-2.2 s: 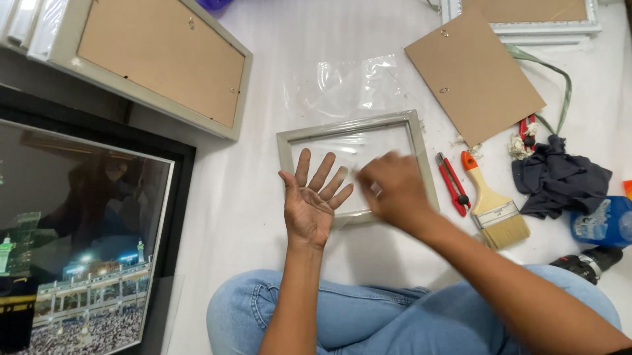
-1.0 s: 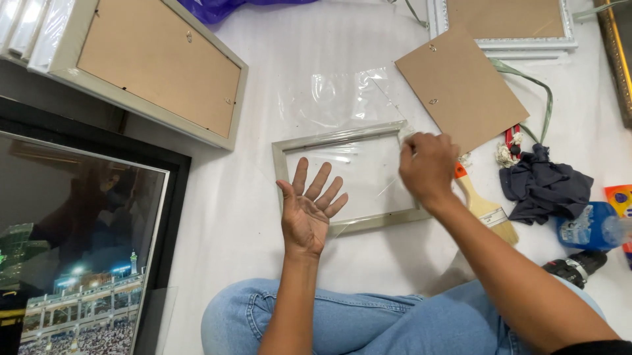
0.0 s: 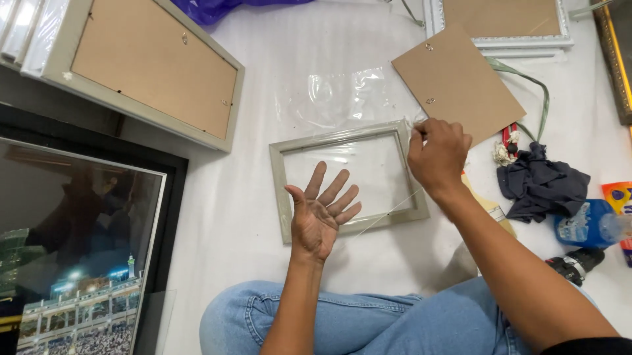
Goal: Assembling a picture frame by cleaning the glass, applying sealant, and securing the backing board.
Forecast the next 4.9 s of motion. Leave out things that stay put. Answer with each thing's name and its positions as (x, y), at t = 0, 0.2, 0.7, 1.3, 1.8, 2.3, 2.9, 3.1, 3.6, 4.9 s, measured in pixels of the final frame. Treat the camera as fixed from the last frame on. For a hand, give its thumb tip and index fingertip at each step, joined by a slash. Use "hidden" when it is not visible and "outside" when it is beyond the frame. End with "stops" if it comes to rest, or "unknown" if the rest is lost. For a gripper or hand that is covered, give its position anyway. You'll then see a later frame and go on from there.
clear glass pane: (331, 187) (329, 192) (349, 194) (360, 205) (300, 184) (362, 158) (349, 170) (348, 167) (350, 171) (349, 176)
crumpled white tissue: (415, 126) (319, 199) (325, 195) (336, 175) (488, 125) (469, 132) stops
left hand: (284, 185)/(324, 164) (294, 185)/(326, 165) (305, 192)/(338, 171) (334, 197)/(369, 194) (237, 190)/(277, 159) (279, 155)/(286, 158) (287, 175)/(283, 172) (287, 175)/(282, 170) (291, 177)/(283, 172) (280, 185)/(285, 178)
right hand: (413, 134)/(417, 132) (318, 216)/(322, 219) (322, 205)/(321, 208) (347, 188)/(350, 189) (495, 125)/(518, 118) (430, 133)/(428, 136) (408, 153)/(409, 151) (405, 157)/(406, 150) (408, 163)/(410, 154) (412, 169)/(415, 163)

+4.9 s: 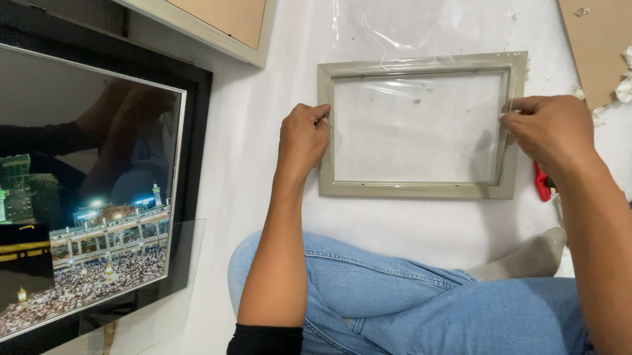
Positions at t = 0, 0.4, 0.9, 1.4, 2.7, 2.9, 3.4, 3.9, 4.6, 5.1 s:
clear glass pane: (419, 126) (419, 126) (419, 131) (420, 131) (418, 157) (418, 155) (423, 155) stops
left hand: (321, 123)/(328, 112) (326, 120)/(330, 124) (325, 122)/(329, 127) (329, 132)/(335, 116) (320, 121)/(318, 124) (322, 133)/(311, 129) (320, 163)/(323, 161) (325, 149)/(325, 156) (328, 156)/(326, 150) (328, 153)/(327, 148)
right hand: (509, 122)/(516, 112) (506, 121)/(514, 114) (528, 127)/(507, 115) (504, 122)/(515, 111) (486, 125)/(512, 78) (466, 130)/(481, 95) (382, 167)/(361, 137) (374, 165)/(332, 138) stops

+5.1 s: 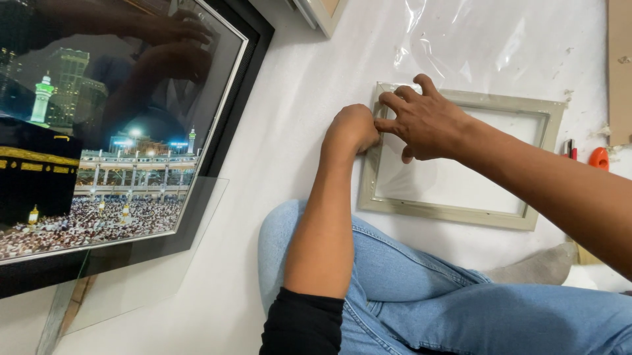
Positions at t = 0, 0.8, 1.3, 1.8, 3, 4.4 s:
grey picture frame: (458, 157) (458, 157) (458, 157) (490, 169) (482, 170) (462, 179)
clear glass pane: (457, 157) (463, 158) (463, 158) (483, 170) (478, 172) (460, 178)
clear plastic film: (462, 47) (462, 47) (462, 47) (482, 99) (475, 90) (464, 76)
left hand: (368, 138)/(364, 134) (384, 126)/(365, 131) (396, 118)/(368, 128) (423, 117)/(402, 122) (412, 83)/(396, 79) (382, 120)/(374, 104)
right hand: (409, 160)/(378, 125) (424, 152)/(426, 90) (556, 143)/(565, 142) (593, 122)/(585, 127) (561, 152)/(600, 109) (517, 157)/(525, 135)

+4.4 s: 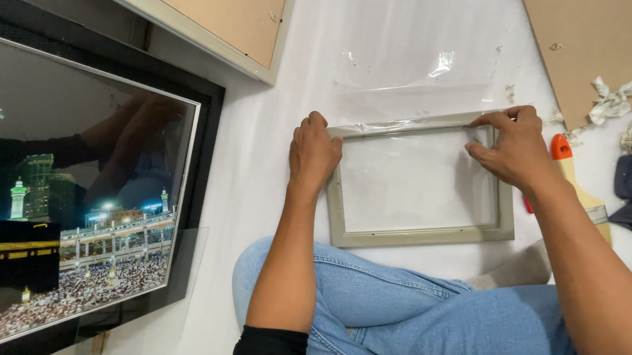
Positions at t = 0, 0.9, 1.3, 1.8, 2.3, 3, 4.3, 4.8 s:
clear glass pane: (421, 179) (420, 178) (417, 180) (406, 176) (418, 184) (428, 185) (444, 190) (454, 190)
clear plastic film: (417, 89) (417, 89) (417, 89) (401, 77) (405, 84) (399, 91) (392, 72) (396, 79)
left hand: (335, 141)/(324, 128) (349, 129)/(340, 115) (347, 121)/(354, 114) (340, 121)/(340, 109) (362, 137)/(362, 122) (360, 138)/(362, 127) (440, 126)/(441, 119) (456, 125)/(468, 72)
right hand: (472, 148)/(476, 125) (388, 159)/(386, 134) (386, 154)/(387, 133) (390, 156)/(391, 134) (390, 178)/(389, 149) (390, 187)/(390, 157) (375, 218)/(385, 172) (382, 207)/(391, 164)

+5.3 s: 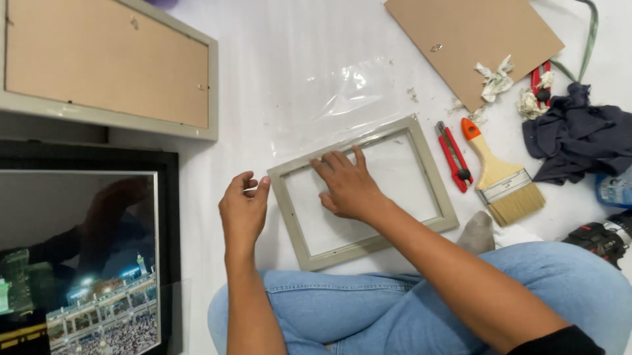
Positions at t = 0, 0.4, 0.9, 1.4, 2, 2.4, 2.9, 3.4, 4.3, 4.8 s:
grey picture frame: (361, 191) (361, 191) (361, 184) (358, 169) (350, 172) (356, 182) (354, 184) (360, 178) stops
clear glass pane: (361, 193) (356, 194) (358, 185) (353, 171) (349, 173) (355, 182) (353, 184) (360, 178) stops
clear plastic film: (336, 106) (336, 106) (336, 106) (334, 103) (335, 105) (338, 108) (337, 104) (331, 103) (341, 145) (320, 99)
left hand: (269, 181)/(252, 177) (278, 183)/(269, 190) (281, 175)/(274, 174) (279, 186)/(265, 155) (278, 167)/(273, 171) (284, 172)/(274, 168) (281, 172)/(266, 164) (269, 159)/(251, 154) (288, 153)/(292, 154) (256, 139)/(199, 120)
right hand: (325, 196)/(316, 161) (334, 194)/(324, 162) (412, 134)/(433, 141) (409, 125)/(422, 109) (406, 127)/(410, 124) (411, 139)/(425, 131) (413, 135)/(427, 126) (344, 82)/(343, 67) (368, 150)/(367, 150) (390, 111)/(424, 48)

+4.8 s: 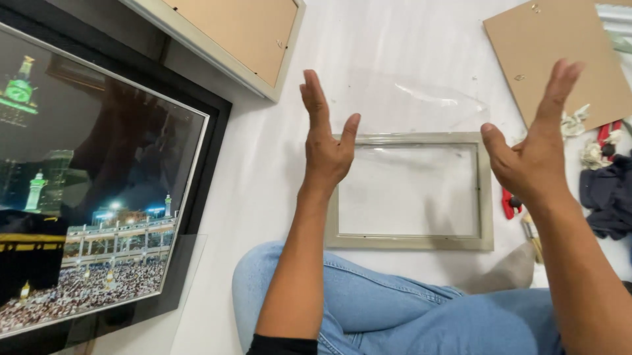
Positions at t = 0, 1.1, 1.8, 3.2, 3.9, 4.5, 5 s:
clear plastic film: (415, 108) (415, 108) (393, 104) (420, 186) (418, 189) (410, 178) (408, 188)
left hand: (354, 117)/(312, 78) (339, 144)/(320, 135) (336, 150)/(320, 138) (381, 213)/(382, 218) (431, 252)/(435, 211) (419, 221)/(418, 199) (421, 236)/(406, 207)
right hand: (495, 128)/(582, 70) (488, 159)/(492, 157) (430, 101)/(435, 68) (467, 210)/(464, 212) (465, 214)/(462, 212) (351, 184)/(373, 150) (346, 179)/(373, 144)

